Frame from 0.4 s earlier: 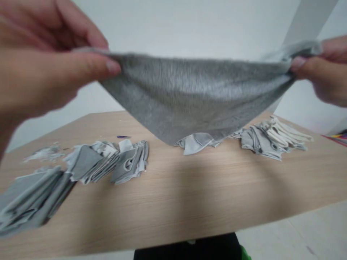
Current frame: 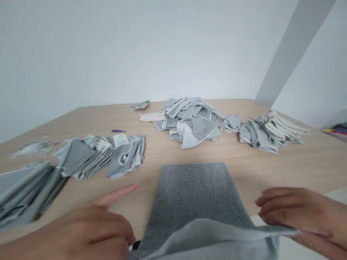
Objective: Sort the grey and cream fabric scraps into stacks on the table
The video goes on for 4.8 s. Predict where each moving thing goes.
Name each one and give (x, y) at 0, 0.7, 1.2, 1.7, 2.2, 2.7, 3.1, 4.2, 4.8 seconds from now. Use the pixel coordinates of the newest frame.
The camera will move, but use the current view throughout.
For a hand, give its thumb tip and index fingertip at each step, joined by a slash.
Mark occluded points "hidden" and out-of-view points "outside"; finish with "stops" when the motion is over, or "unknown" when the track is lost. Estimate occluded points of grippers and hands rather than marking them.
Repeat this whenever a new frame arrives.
grey fabric piece with pale edging: (196, 138) (198, 196) (197, 196) (196, 195) (194, 185) (193, 180) (191, 179) (169, 188) (170, 186)

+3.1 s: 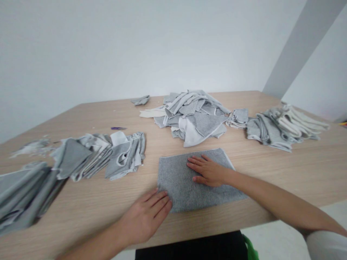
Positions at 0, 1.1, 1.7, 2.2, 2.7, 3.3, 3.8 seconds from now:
grey fabric piece with pale edging: (195, 181) (171, 191) (172, 188) (173, 192) (175, 195) (174, 198) (175, 201)
left hand: (164, 213)/(174, 206) (188, 248)/(197, 226) (171, 240)/(175, 217) (173, 253)/(175, 237) outside/(166, 244) outside/(164, 241) (144, 246)/(161, 232)
right hand: (193, 182)/(187, 166) (185, 202)/(176, 178) (193, 199)/(178, 179) (208, 226)/(189, 195) (201, 215)/(187, 190) (203, 246)/(191, 225) (212, 240)/(194, 224)

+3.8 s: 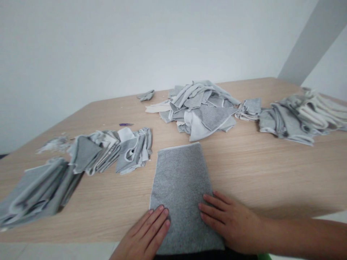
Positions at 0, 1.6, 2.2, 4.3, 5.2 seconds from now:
grey fabric piece with pale edging: (182, 195) (176, 160) (155, 187) (136, 158) (136, 158)
grey fabric piece with white reverse side: hidden hidden hidden (194, 159) (201, 138)
left hand: (154, 237)/(169, 225) (170, 178)/(177, 170) (132, 186)/(142, 185) (194, 152)/(193, 155) (173, 139)/(172, 140)

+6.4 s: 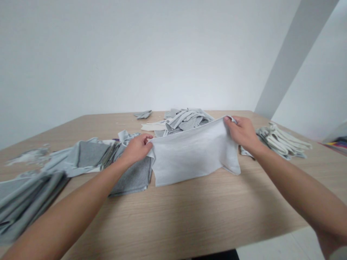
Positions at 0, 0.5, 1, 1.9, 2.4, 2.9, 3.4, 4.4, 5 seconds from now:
grey fabric piece with white reverse side: (194, 152) (189, 135) (185, 156) (182, 179) (183, 184) (182, 187) (181, 190) (180, 194) (176, 206)
left hand: (151, 144)/(152, 142) (130, 114)/(130, 112) (137, 114)/(136, 115) (165, 139)/(161, 148) (180, 154)/(174, 155) (187, 154)/(186, 154) (188, 156)/(191, 156) (179, 157)/(186, 147) (181, 188)/(197, 183)
right hand: (225, 119)/(231, 130) (244, 101)/(242, 115) (234, 109)/(232, 122) (206, 138)/(210, 147) (196, 152)/(199, 156) (188, 155)/(190, 164) (188, 157)/(188, 167) (187, 163)/(193, 172) (190, 182)/(198, 190)

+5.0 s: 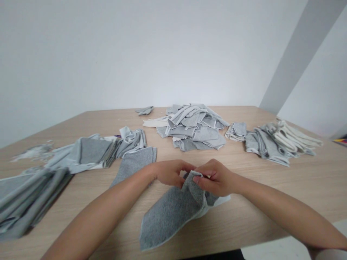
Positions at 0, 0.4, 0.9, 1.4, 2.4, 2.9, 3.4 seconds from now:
grey fabric piece with white reverse side: (180, 206) (181, 208) (181, 209) (182, 206) (200, 157) (197, 136) (200, 150)
left hand: (185, 187)/(201, 182) (199, 176)/(203, 178) unknown
right hand: (195, 182)/(203, 190) (193, 178)/(205, 185) (189, 180)/(195, 190) (195, 176)/(205, 184) (232, 120)/(233, 131) (238, 101)/(242, 118) (233, 100)/(237, 117)

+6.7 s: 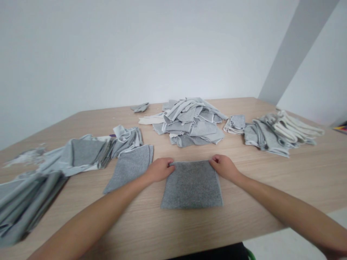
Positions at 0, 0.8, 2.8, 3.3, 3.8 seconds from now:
grey fabric piece with white reverse side: (192, 185) (192, 187) (159, 157) (127, 168) (127, 168)
left hand: (174, 167)/(172, 170) (186, 183)/(185, 165) (156, 150)/(154, 147) (122, 184)/(122, 181) (129, 184)/(130, 188)
right hand: (211, 161)/(214, 167) (193, 190)/(194, 168) (205, 159)/(207, 155) stops

